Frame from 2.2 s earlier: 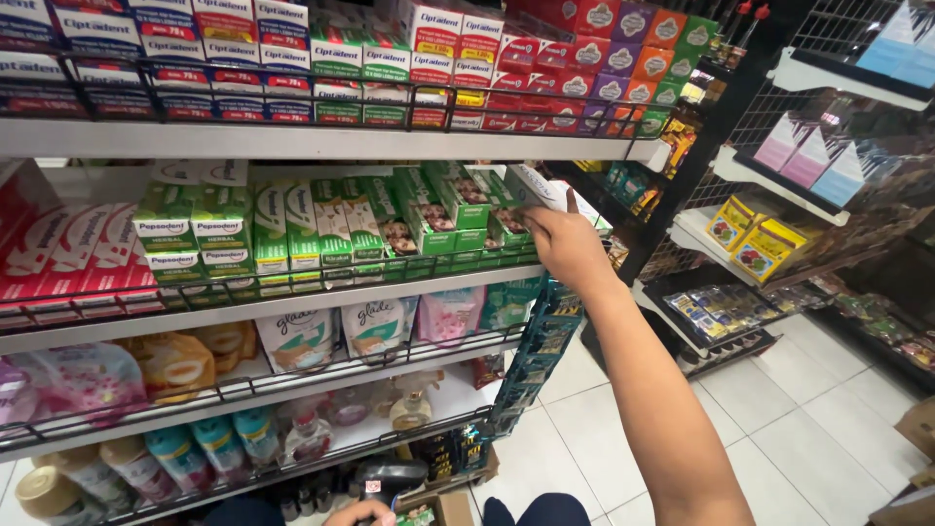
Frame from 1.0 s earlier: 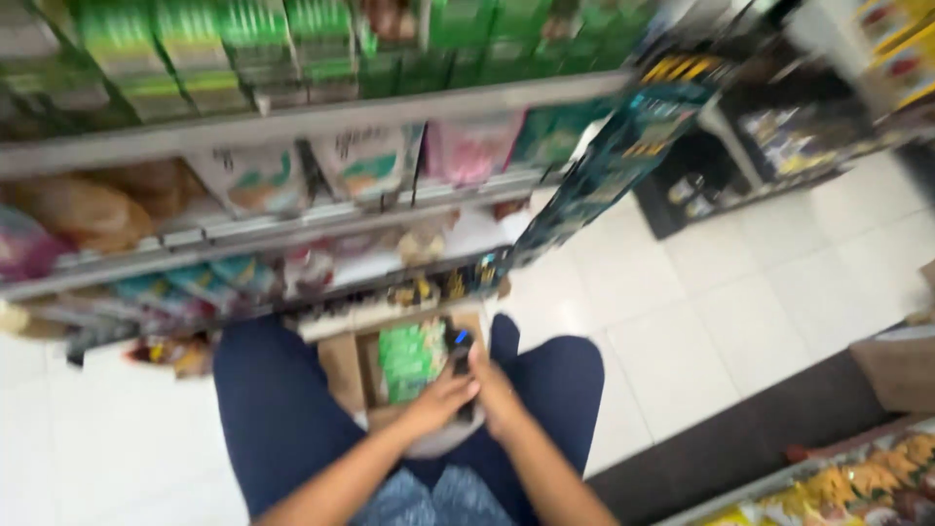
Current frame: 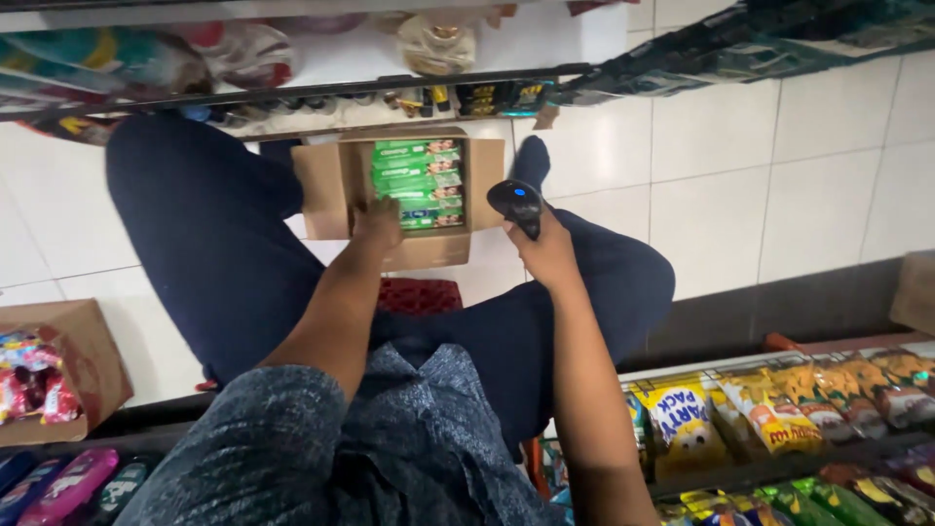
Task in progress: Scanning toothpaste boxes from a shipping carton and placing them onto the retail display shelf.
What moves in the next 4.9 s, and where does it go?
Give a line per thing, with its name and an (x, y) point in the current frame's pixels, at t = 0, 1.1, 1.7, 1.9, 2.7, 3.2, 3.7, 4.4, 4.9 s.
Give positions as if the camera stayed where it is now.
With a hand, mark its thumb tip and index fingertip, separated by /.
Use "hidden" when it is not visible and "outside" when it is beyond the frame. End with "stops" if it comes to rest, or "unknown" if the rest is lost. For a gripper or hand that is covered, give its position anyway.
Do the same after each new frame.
black handheld barcode scanner: (517, 203) (514, 198) (497, 155) (480, 155) (485, 154) (473, 158) (475, 165) (481, 164) (471, 184)
green Closeup toothpaste box: (424, 203) (427, 196) (421, 189) (440, 189) (458, 173) (419, 153) stops
left hand: (393, 225)/(392, 198) (407, 217)/(406, 216) (405, 185)/(420, 151) (390, 165)/(395, 137) (436, 156)/(445, 152) (410, 132)/(424, 124) (422, 130)/(432, 146) (414, 131)/(432, 144) (411, 132)/(423, 135)
right hand: (505, 224)/(516, 209) (507, 220)/(519, 198) (489, 179)/(501, 166) (468, 177)/(470, 169) (464, 188)/(470, 174) (466, 184)/(475, 159) (478, 191)/(480, 163) (482, 191)/(486, 160) (479, 209)/(479, 179)

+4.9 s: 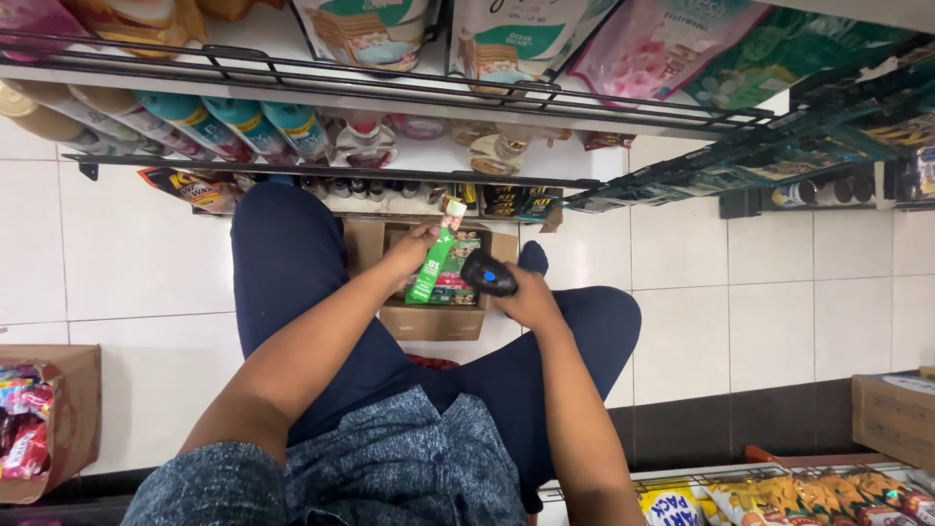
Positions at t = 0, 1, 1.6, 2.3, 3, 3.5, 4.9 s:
black handheld barcode scanner: (489, 275) (480, 291) (534, 245) (519, 243) (627, 197) (737, 183) (657, 255)
green Closeup toothpaste box: (437, 253) (433, 248) (462, 251) (512, 288) (605, 281) (680, 298) outside
left hand: (438, 230)/(445, 235) (425, 224)/(426, 225) (461, 244)/(461, 238) (501, 261)/(525, 266) (634, 290)/(632, 254) (708, 309)/(727, 229) (584, 332)/(496, 319)
right hand: (495, 296)/(496, 271) (482, 311)/(476, 281) (528, 280)/(532, 256) (502, 304)/(537, 261) (590, 340)/(644, 311) (700, 363)/(674, 307) outside

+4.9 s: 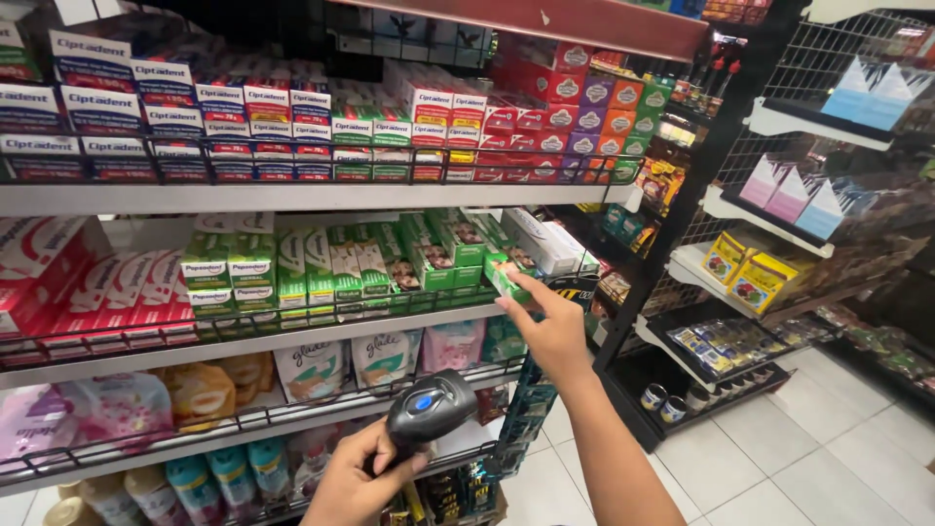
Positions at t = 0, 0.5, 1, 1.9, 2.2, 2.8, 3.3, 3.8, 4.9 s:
black handheld barcode scanner: (430, 409) (432, 420) (437, 428) (435, 429) (434, 430) (437, 430) (436, 430) (438, 430) (471, 515)
green Closeup toothpaste box: (504, 273) (499, 256) (498, 250) (504, 246) (505, 245) (505, 245) (503, 245) (504, 246) (512, 247)
left hand: (421, 462)/(373, 464) (418, 475)/(375, 476) (425, 483)/(381, 480) (423, 483)/(381, 482) (423, 483)/(381, 482) (423, 483)/(381, 484) (425, 481)/(381, 480) (426, 482)/(384, 482) outside
right hand: (501, 304)/(510, 274) (513, 295)/(517, 256) (502, 286)/(499, 261) (513, 279)/(499, 267) (528, 288)/(505, 262) (536, 288)/(501, 257) (533, 289)/(503, 257) (533, 291)/(505, 258) outside

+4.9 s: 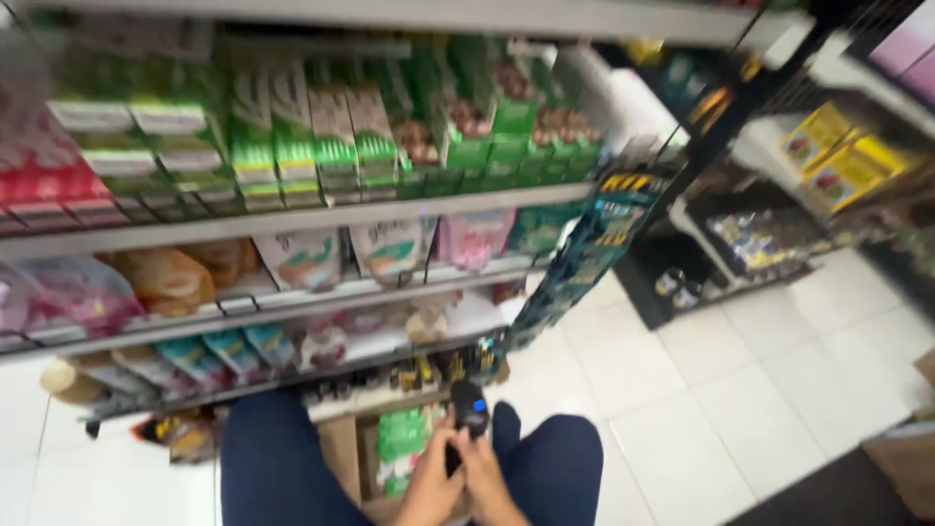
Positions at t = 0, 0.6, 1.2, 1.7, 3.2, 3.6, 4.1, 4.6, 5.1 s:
black handheld barcode scanner: (469, 409) (515, 408) (518, 411) (519, 414) (482, 378) (476, 388) (455, 397) (456, 398) (468, 398)
green Closeup toothpaste box: hidden (428, 465) (428, 465) (418, 484) (440, 406) (428, 386) (411, 386) (412, 389) (416, 397)
left hand: (468, 464)/(456, 441) outside (437, 382)/(441, 408) (399, 493)/(386, 489) (421, 436)/(426, 408) (417, 408)/(417, 401) (401, 407)/(394, 393) (401, 410)/(393, 394) (415, 423)/(405, 399)
right hand: (466, 442)/(455, 421) (508, 413)/(505, 412) (507, 416)/(503, 415) (507, 421)/(505, 420) (470, 390)/(469, 381) (464, 406)/(466, 403) (454, 414)/(458, 396) (455, 417)/(461, 399) (464, 420)/(473, 405)

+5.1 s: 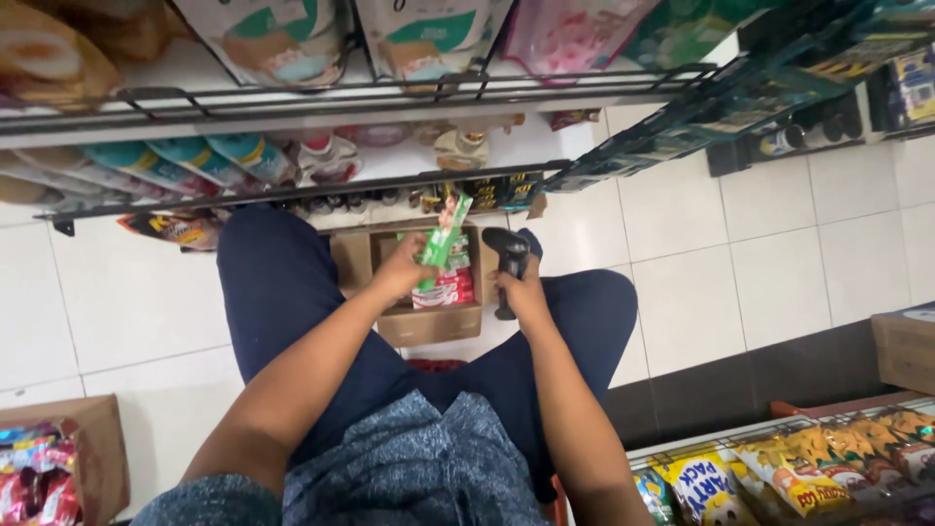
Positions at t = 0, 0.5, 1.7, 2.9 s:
black handheld barcode scanner: (507, 250) (444, 248) (432, 245) (384, 220)
green Closeup toothpaste box: (444, 240) (461, 263) (470, 278) (453, 248)
left hand: (441, 270)/(430, 239) (463, 276)/(468, 270) (454, 290)/(449, 284) (400, 226)/(412, 232)
right hand: (499, 275)/(511, 257) (455, 295)/(459, 264) (508, 252)/(511, 238) (495, 256)/(498, 240)

